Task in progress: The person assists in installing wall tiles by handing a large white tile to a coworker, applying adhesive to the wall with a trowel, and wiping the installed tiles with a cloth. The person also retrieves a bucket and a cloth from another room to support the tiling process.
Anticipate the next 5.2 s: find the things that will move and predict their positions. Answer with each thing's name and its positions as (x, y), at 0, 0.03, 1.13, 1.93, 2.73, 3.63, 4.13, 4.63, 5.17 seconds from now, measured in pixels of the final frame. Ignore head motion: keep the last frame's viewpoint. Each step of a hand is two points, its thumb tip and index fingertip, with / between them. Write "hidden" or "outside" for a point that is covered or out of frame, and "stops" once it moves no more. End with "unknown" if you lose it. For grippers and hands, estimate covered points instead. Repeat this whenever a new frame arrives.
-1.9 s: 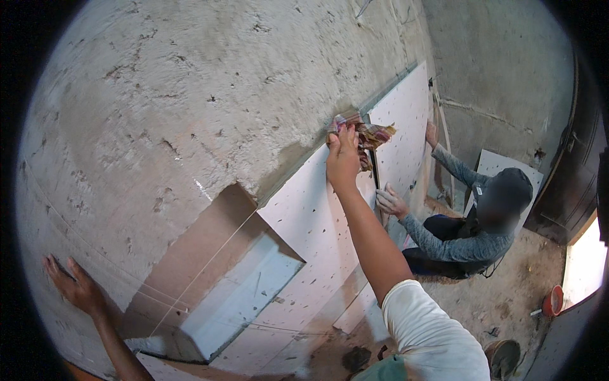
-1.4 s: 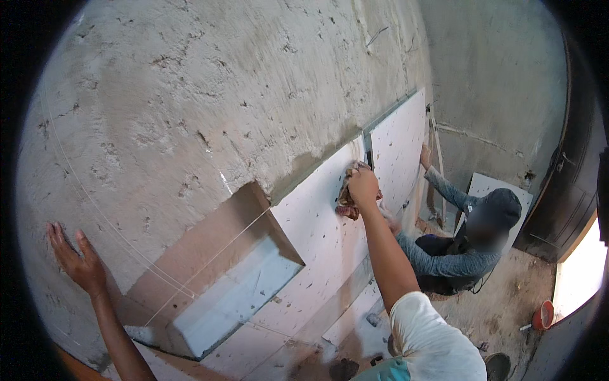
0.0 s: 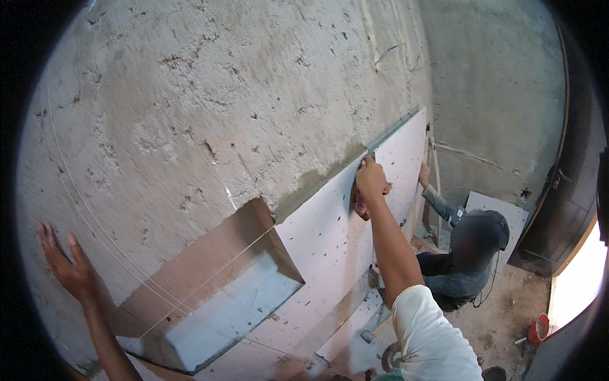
plaid cloth rag: (363, 197) (362, 198) (284, 255) (342, 352) outside outside outside outside outside
left hand: (65, 237)/(47, 223) (65, 237)/(47, 223) (69, 231)/(49, 218) outside/(317, 368) outside outside outside outside outside
right hand: (365, 165)/(366, 160) (365, 165)/(367, 160) (280, 235)/(279, 227) (360, 327)/(347, 332) outside outside outside outside outside

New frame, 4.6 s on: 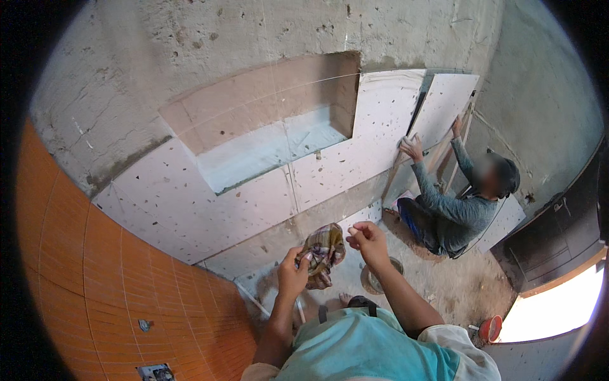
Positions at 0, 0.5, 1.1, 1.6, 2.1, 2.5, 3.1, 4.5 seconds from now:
plaid cloth rag: (322, 253) (324, 257) (320, 252) (329, 245) (382, 130) (371, 97) (412, 117) (398, 129)
left hand: (309, 257)/(304, 250) (316, 252)/(306, 242) (306, 241)/(298, 229) (326, 240)/(322, 230) (199, 33)/(184, 13) (200, 15)/outside unknown
right hand: (350, 231)/(351, 228) (323, 255)/(325, 241) (320, 241)/(328, 225) (329, 235)/(326, 230) (388, 132)/(395, 129) (354, 97)/(363, 92) (415, 110)/(414, 113) (396, 127)/(400, 121)

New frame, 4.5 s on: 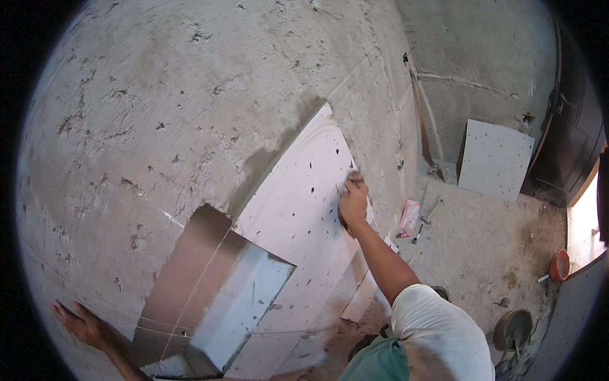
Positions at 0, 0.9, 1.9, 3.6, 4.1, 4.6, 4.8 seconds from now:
plaid cloth rag: (350, 193) (330, 126) (241, 253) (322, 193) (354, 202) (313, 142) (282, 178)
right hand: (346, 193)/(346, 181) (323, 128)/(323, 116) (243, 260)/(233, 250) (310, 198)/(312, 188) (353, 191)/(359, 183) (310, 150)/(314, 135) (281, 190)/(283, 176)

